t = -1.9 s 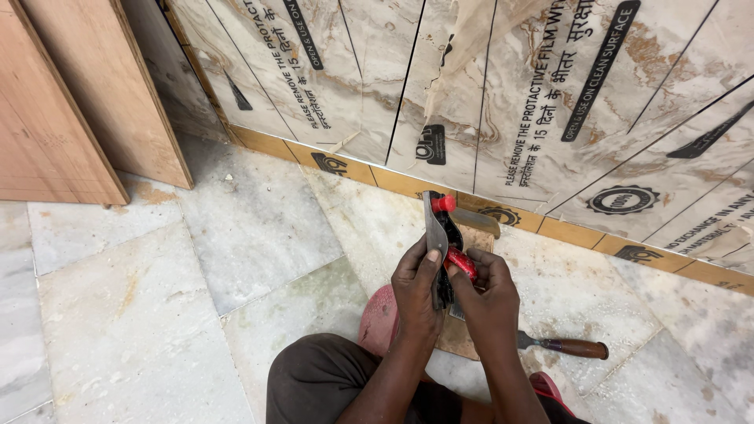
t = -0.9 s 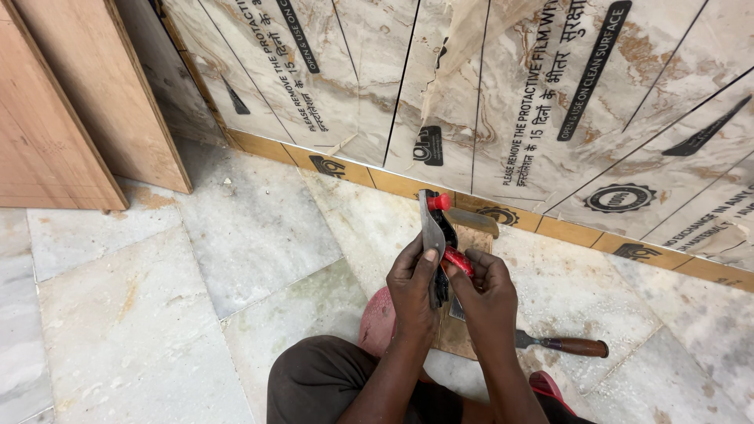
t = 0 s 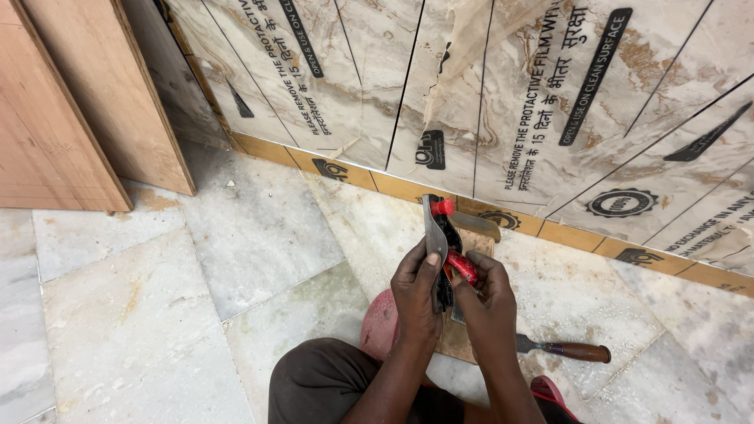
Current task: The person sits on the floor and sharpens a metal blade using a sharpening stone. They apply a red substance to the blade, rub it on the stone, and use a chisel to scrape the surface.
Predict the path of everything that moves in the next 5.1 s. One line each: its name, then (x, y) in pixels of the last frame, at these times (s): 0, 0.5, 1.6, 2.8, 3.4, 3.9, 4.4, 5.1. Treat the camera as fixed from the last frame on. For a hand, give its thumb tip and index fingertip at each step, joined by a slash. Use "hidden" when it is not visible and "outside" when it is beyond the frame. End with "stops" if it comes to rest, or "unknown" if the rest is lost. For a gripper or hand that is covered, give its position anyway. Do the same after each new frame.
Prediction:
right hand: (456, 276)/(468, 253) (453, 280)/(469, 257) (444, 305)/(468, 254) (453, 286)/(470, 255) (448, 281)/(471, 254) (452, 281)/(472, 251) (449, 284)/(471, 252) (446, 276)/(472, 256)

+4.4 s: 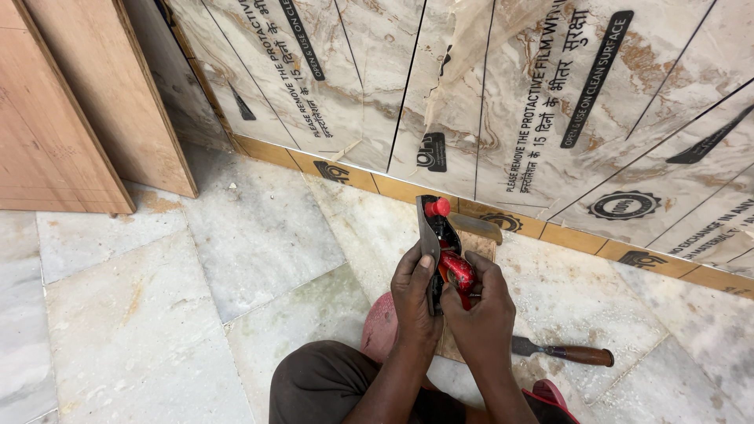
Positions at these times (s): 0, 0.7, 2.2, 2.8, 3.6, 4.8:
metal hand plane with red knobs: (442, 253) (440, 253) (439, 252) (440, 252) (471, 257) (439, 256)
left hand: (428, 258)/(431, 238) (426, 257)/(431, 238) (424, 256)/(428, 237) (426, 256)/(428, 237) (492, 294)/(450, 237) (438, 258)/(426, 234)
right hand: (450, 287)/(472, 255) (447, 279)/(473, 259) (451, 284)/(471, 257) (450, 281)/(468, 258) (484, 291)/(460, 279) (457, 301)/(469, 265)

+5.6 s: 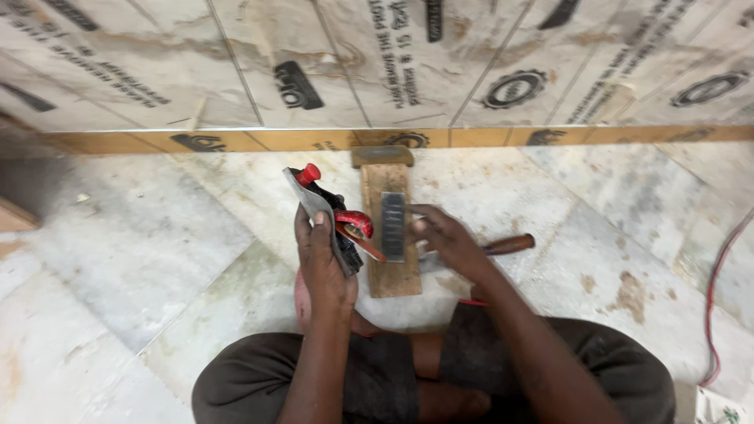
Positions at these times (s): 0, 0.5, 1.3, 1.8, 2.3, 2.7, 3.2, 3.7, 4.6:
metal hand plane with red knobs: (330, 220) (305, 211) (276, 215) (273, 217) (275, 217) (277, 216) (275, 205) (275, 199) (275, 195)
wide chisel with wooden handle: (481, 251) (466, 256) (386, 275) (359, 279) (356, 279) (360, 278) (382, 267) (396, 265) (390, 266)
left hand: (320, 217)/(312, 194) (309, 218)/(303, 186) (283, 220)/(271, 191) (281, 221)/(270, 193) (284, 223)/(272, 191) (283, 223)/(273, 192) (314, 221)/(255, 196) (319, 220)/(236, 189) (309, 214)/(256, 191)
right hand: (418, 231)/(410, 212) (485, 254)/(477, 248) (376, 285)/(380, 274) (348, 289)/(356, 275) (347, 289)/(356, 273) (347, 287)/(358, 271) (368, 274)/(368, 271) (385, 270)/(384, 271) (377, 273)/(376, 270)

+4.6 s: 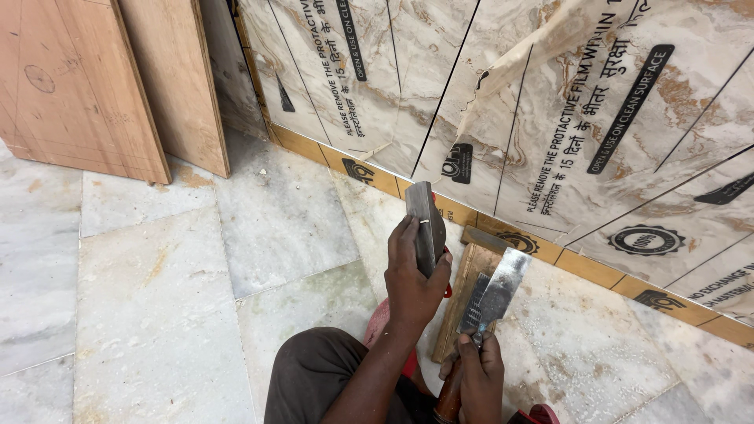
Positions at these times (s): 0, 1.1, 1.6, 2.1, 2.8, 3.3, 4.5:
metal hand plane with red knobs: (426, 230) (449, 249) (445, 257) (445, 257) (447, 256) (446, 256) (452, 256)
wide chisel with wooden handle: (479, 334) (502, 263) (466, 346) (456, 343) (454, 344) (456, 343) (464, 340)
left hand: (445, 256)/(415, 221) (449, 259)/(440, 232) (433, 255)/(439, 240) (432, 257)/(441, 241) stops
right hand: (464, 335)/(463, 333) (471, 274)/(483, 269) (453, 345)/(462, 339) (443, 343)/(454, 338) (440, 345)/(450, 337) (443, 345)/(450, 340) (463, 343)/(450, 340)

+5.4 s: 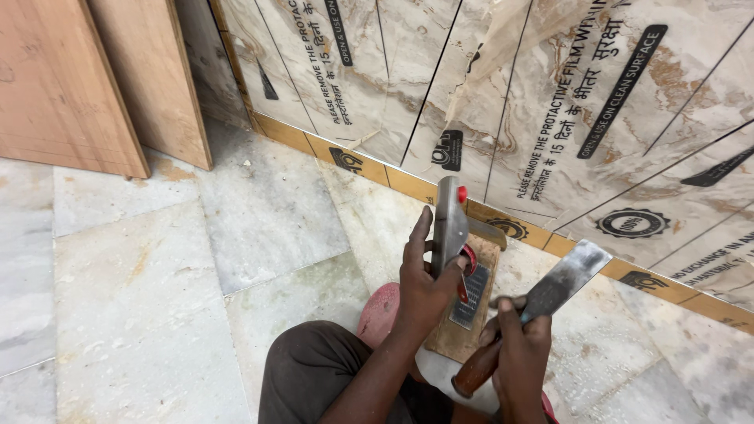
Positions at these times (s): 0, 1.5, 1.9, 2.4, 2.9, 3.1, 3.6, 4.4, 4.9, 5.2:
metal hand plane with red knobs: (451, 232) (494, 252) (492, 251) (472, 248) (445, 231) (440, 227) (442, 227) (439, 227) (443, 238) (443, 240)
wide chisel with wooden handle: (522, 318) (501, 279) (507, 280) (503, 282) (494, 310) (478, 324) (466, 327) (496, 320) (523, 322) (520, 324)
left hand: (461, 262)/(425, 212) (494, 297)/(467, 234) (497, 301)/(459, 234) (484, 287)/(435, 222) (458, 260)/(412, 218) (454, 257)/(407, 215) (456, 258)/(411, 216) (453, 258)/(411, 217) (445, 257)/(422, 222) (435, 252)/(431, 222)
right hand: (505, 302)/(512, 304) (490, 285)/(504, 274) (490, 287)/(505, 275) (486, 284)/(499, 273) (478, 314)/(478, 302) (457, 328)/(454, 318) (446, 335)/(444, 324) (481, 319)/(478, 315) (514, 323)/(527, 323) (513, 327)/(527, 328)

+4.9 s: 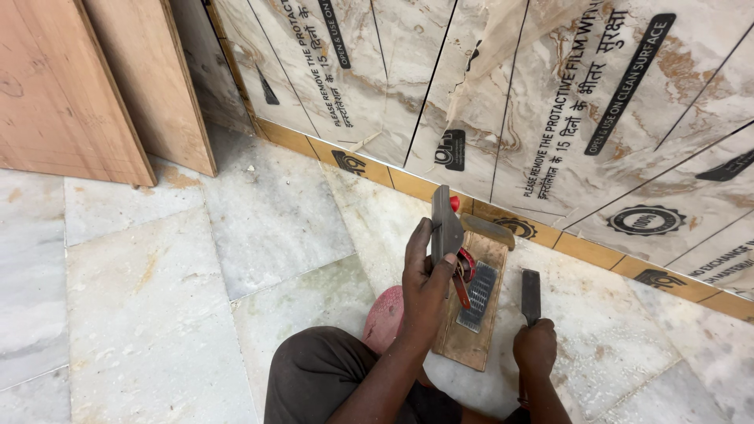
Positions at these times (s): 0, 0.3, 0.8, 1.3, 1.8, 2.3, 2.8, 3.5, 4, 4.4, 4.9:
metal hand plane with red knobs: (448, 240) (448, 243) (450, 250) (453, 254) (460, 255) (455, 248) (449, 244) (445, 242) stops
wide chisel with wooden handle: (531, 326) (529, 328) (532, 331) (532, 331) (532, 331) (532, 331) (530, 333) (475, 325) (469, 327) (492, 338) (473, 339)
left hand: (450, 261)/(427, 224) (440, 255)/(436, 225) (431, 252)/(441, 229) (432, 255)/(447, 235) (440, 255)/(457, 238) (437, 254)/(443, 226) (429, 250)/(446, 222) (423, 244)/(442, 222) (424, 245)/(445, 220) (422, 242)/(438, 223) (423, 244)/(439, 223)
right hand: (524, 326)/(538, 326) (523, 330)/(538, 331) (511, 300)/(521, 295) (461, 277)/(473, 246) (469, 274)/(474, 247) (529, 292)/(542, 278) (522, 334)/(536, 334) (459, 326)/(465, 320) (457, 326)/(463, 319) (479, 332)/(480, 335) (457, 333)/(468, 329)

